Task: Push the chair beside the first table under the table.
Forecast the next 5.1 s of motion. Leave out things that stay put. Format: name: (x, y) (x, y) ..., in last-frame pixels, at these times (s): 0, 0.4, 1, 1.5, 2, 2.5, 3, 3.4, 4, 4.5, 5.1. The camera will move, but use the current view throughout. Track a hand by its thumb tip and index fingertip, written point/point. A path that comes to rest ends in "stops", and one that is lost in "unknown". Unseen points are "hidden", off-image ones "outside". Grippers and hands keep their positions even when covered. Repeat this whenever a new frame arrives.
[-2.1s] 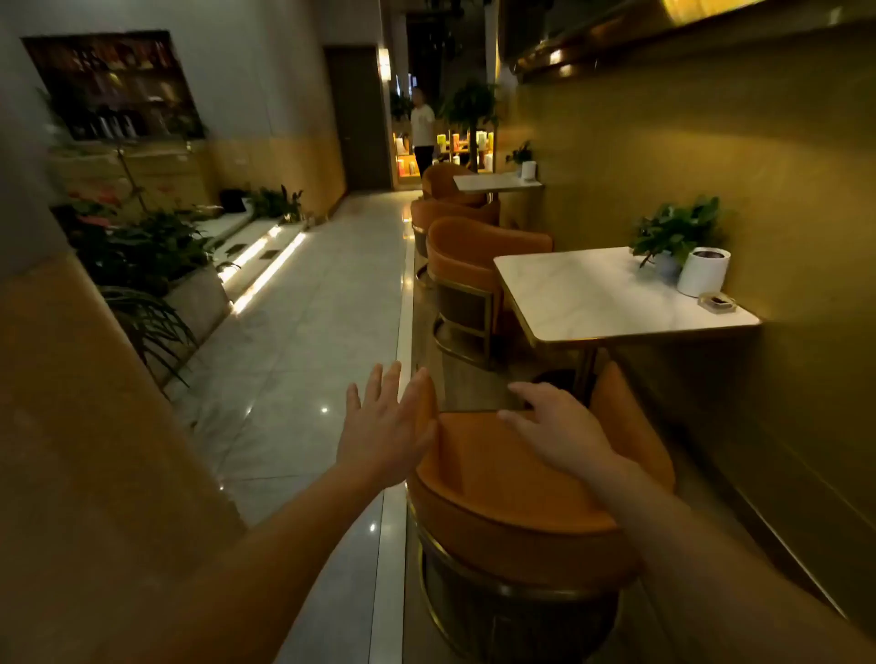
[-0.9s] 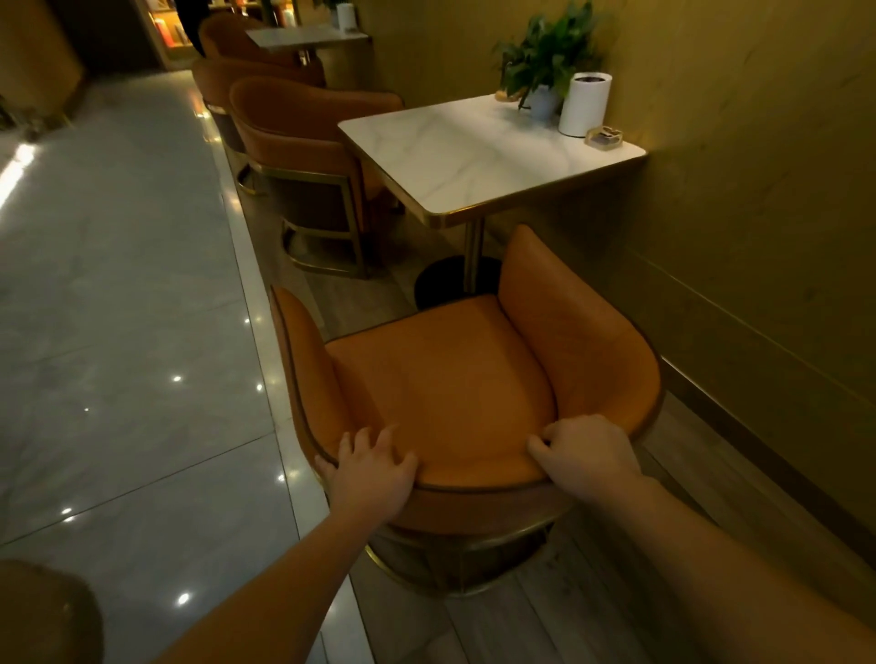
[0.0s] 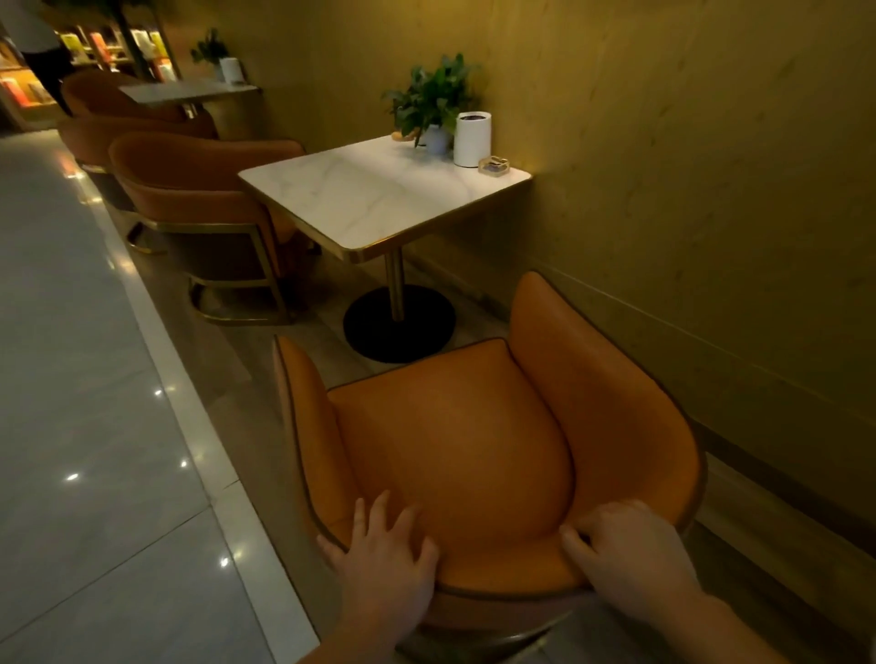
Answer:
orange leather armchair: (472, 459) (475, 444) (483, 411) (494, 377) (495, 354) (492, 342) (493, 334) (492, 335) (493, 335) (501, 328) (501, 328)
left hand: (433, 523)/(418, 500) (444, 504)/(430, 486) (464, 435)/(450, 421) (492, 373)/(476, 370) (513, 336)/(500, 336) (523, 316)/(511, 319) (538, 300)/(524, 304) (538, 298)/(525, 302) (542, 293)/(528, 300) (521, 282)/(498, 270) (450, 221)/(428, 196)
right hand: (553, 518)/(580, 553) (567, 485)/(587, 523) (574, 412)/(590, 443) (586, 350)/(588, 367) (590, 314)/(592, 323) (592, 293)/(590, 296) (600, 274)/(597, 276) (602, 269)/(593, 260) (600, 270)/(594, 259) (580, 260)/(578, 257) (505, 215)/(504, 204)

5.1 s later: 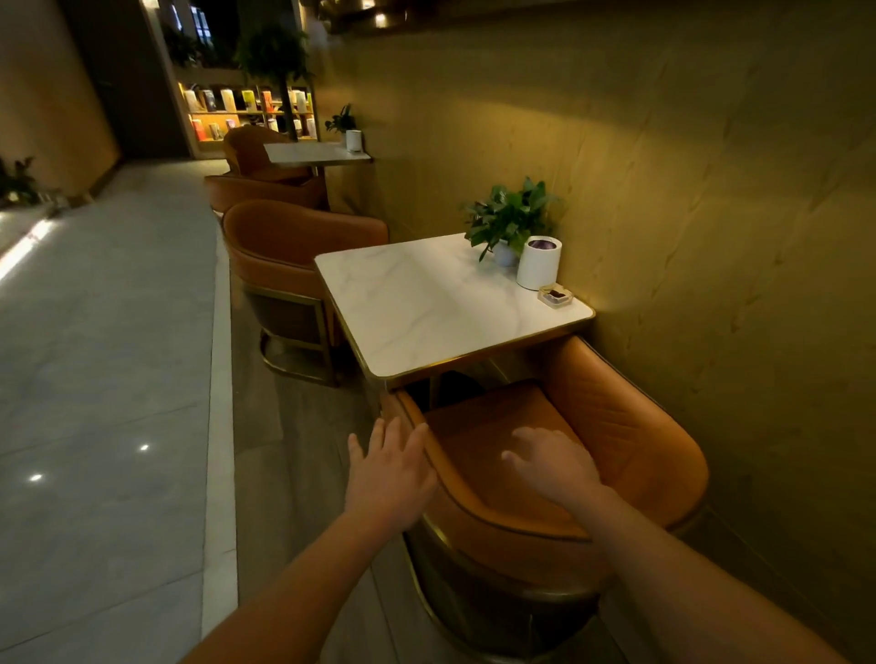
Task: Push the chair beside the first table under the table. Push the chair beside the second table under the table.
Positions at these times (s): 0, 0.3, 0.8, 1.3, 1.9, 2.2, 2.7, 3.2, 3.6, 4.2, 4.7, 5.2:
orange leather armchair: (294, 270) (294, 270) (294, 270) (294, 270) (294, 270) (294, 270) (294, 270) (294, 270) (294, 270) (300, 246) (321, 240) (341, 233)
left hand: (433, 456)/(422, 414) (321, 404)/(314, 361) (237, 323)/(229, 291) (213, 258)/(207, 236) (162, 214)/(162, 196) (169, 203)/(171, 188) (193, 193)/(200, 183) (213, 204)/(228, 201) (235, 214)/(246, 218) (242, 214)/(252, 219) (278, 210)/(290, 214) (305, 207)/(317, 211)
right hand: (504, 448)/(512, 423) (411, 408)/(427, 388) (313, 317)/(332, 309) (262, 256)/(276, 257) (199, 219)/(215, 219) (202, 209)/(216, 210) (222, 205)/(237, 208) (225, 219)/(237, 226) (236, 231)/(236, 244) (248, 232)/(246, 243) (277, 230)/(274, 237) (303, 227)/(301, 233)

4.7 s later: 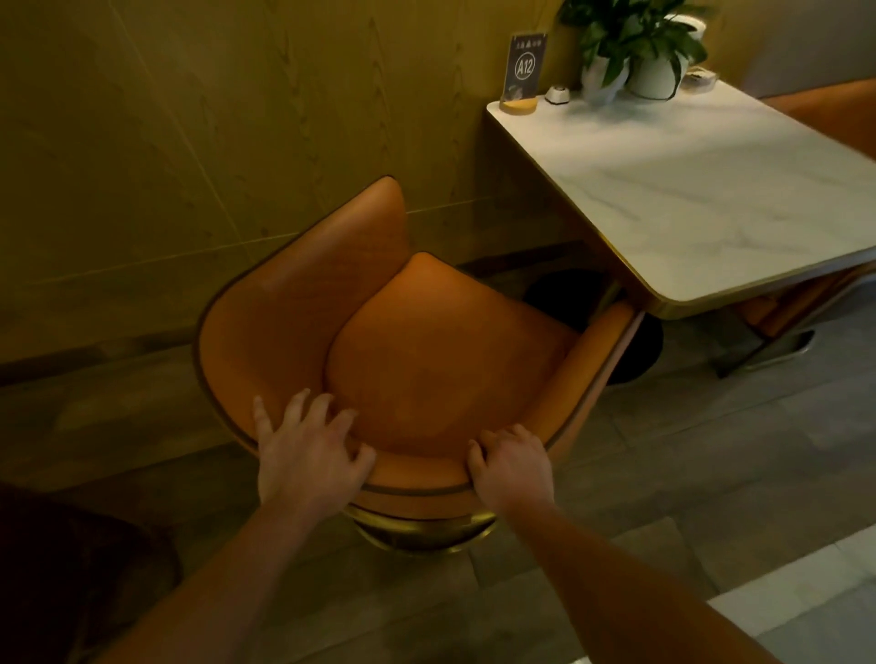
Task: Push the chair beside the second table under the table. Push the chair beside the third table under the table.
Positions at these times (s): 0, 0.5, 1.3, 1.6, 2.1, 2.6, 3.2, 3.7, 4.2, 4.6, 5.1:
orange leather armchair: (411, 359) (404, 309) (402, 269) (405, 270) (414, 271) outside stops
left hand: (369, 431)/(353, 408) (343, 345)/(336, 330) (328, 279)/(325, 270) (330, 279)/(327, 268) (332, 278)/(324, 262) (218, 267)/(210, 236) outside outside unknown
right hand: (473, 437)/(481, 458) (434, 369)/(440, 386) (406, 315)/(408, 336) (405, 315)/(408, 334) (404, 317)/(413, 331) (312, 263)/(320, 259) outside outside outside outside outside

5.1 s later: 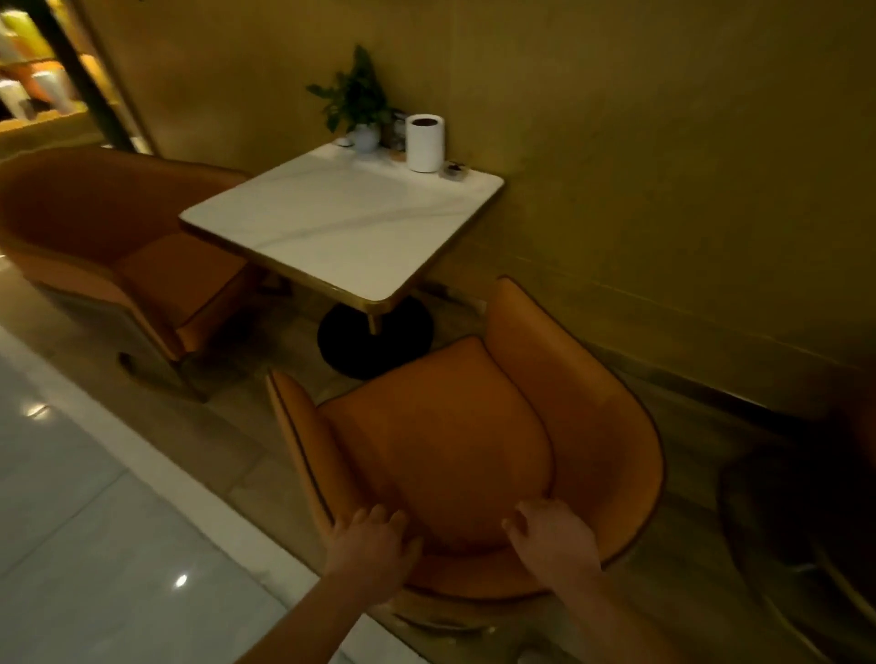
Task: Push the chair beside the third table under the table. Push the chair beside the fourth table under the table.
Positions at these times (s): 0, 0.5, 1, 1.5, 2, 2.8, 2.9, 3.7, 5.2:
orange leather armchair: (472, 445) (453, 451) (472, 444) (507, 411) (525, 376) (531, 347) (529, 345) (533, 340) (516, 365)
left hand: (417, 535)/(403, 525) (388, 539)/(377, 541) (410, 506)/(402, 512) (470, 447)/(462, 452) (519, 404)/(509, 409) (555, 359)/(545, 369) (557, 357)/(547, 367) (565, 350)/(552, 354) (209, 390)/(189, 352)
right hand: (502, 513)/(509, 509) (491, 532)/(502, 550) (516, 498)/(525, 514) (565, 434)/(570, 437) (603, 376)/(608, 378) (630, 326)/(632, 328) (633, 321)/(633, 322) (639, 312)/(640, 317) (261, 337)/(263, 312)

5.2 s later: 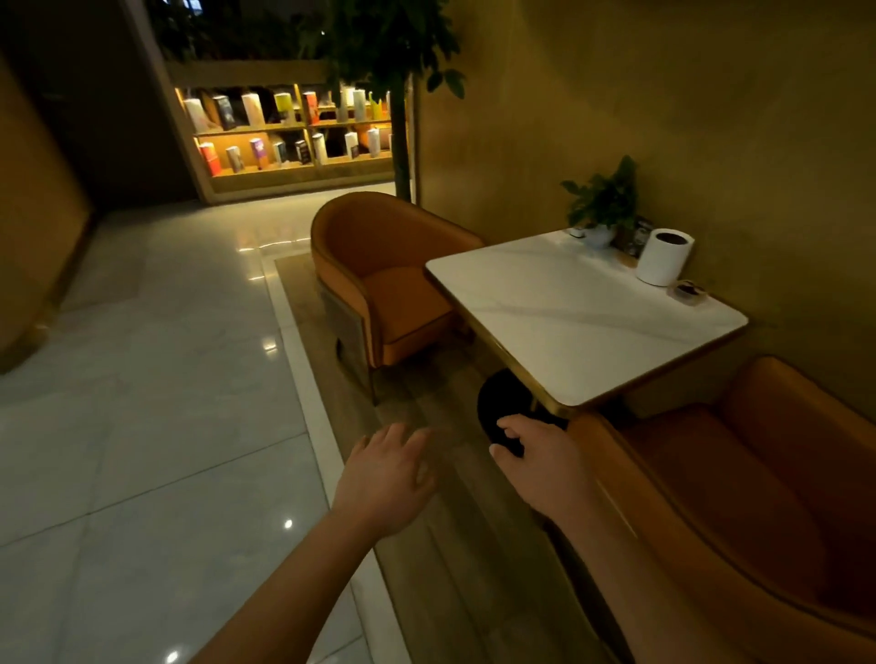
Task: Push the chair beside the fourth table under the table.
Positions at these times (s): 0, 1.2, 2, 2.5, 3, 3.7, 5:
orange leather armchair: (390, 281) (390, 281) (390, 281) (390, 281) (402, 282) (407, 279) (448, 262)
left hand: (438, 467)/(432, 423) (291, 272)/(294, 263) (296, 225)/(304, 221) (321, 224)/(328, 226) (320, 237)/(327, 239) (334, 236)/(342, 237) (391, 224)/(397, 226)
right hand: (491, 440)/(497, 414) (327, 267)/(332, 268) (325, 232)/(333, 236) (341, 241)/(350, 248) (337, 251)/(337, 263) (351, 252)/(355, 261) (410, 241)/(411, 248)

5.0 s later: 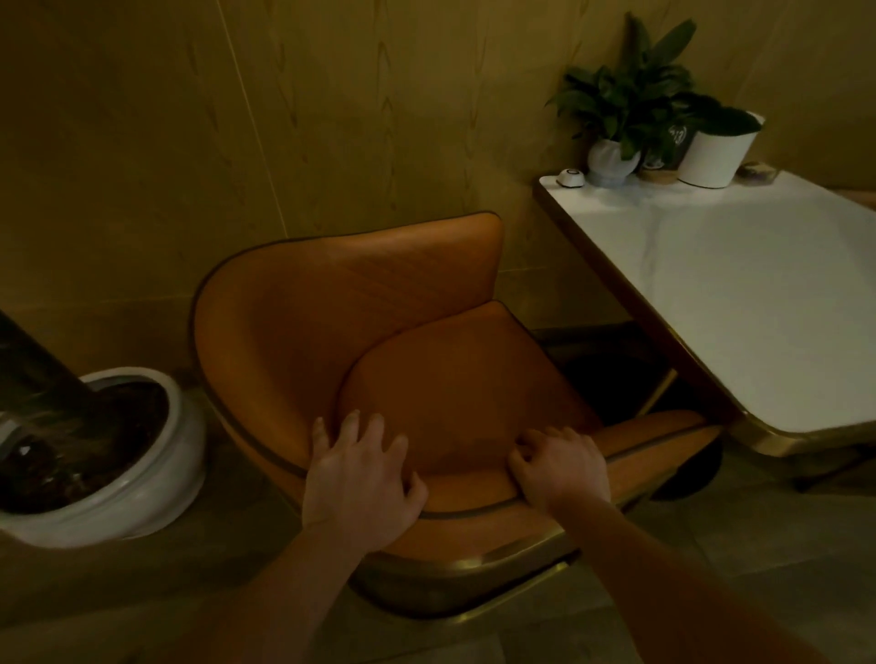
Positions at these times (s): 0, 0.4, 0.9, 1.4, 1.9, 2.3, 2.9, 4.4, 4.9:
orange leather armchair: (418, 390) (425, 384) (429, 388) (451, 405) stops
left hand: (415, 476)/(386, 459) (422, 450)/(395, 443) (422, 448)/(402, 433) (296, 327)/(306, 294) (294, 272)/(308, 248) (326, 250)/(337, 232) (378, 250)/(401, 235) (435, 260)/(458, 246) (451, 249)/(482, 234)
right hand: (516, 445)/(521, 454) (515, 426)/(520, 436) (508, 424)/(516, 426) (414, 349)/(430, 356) (422, 310)/(447, 313) (430, 288)/(455, 291) (458, 314)/(490, 315) (569, 412)/(627, 379) (565, 401)/(625, 376)

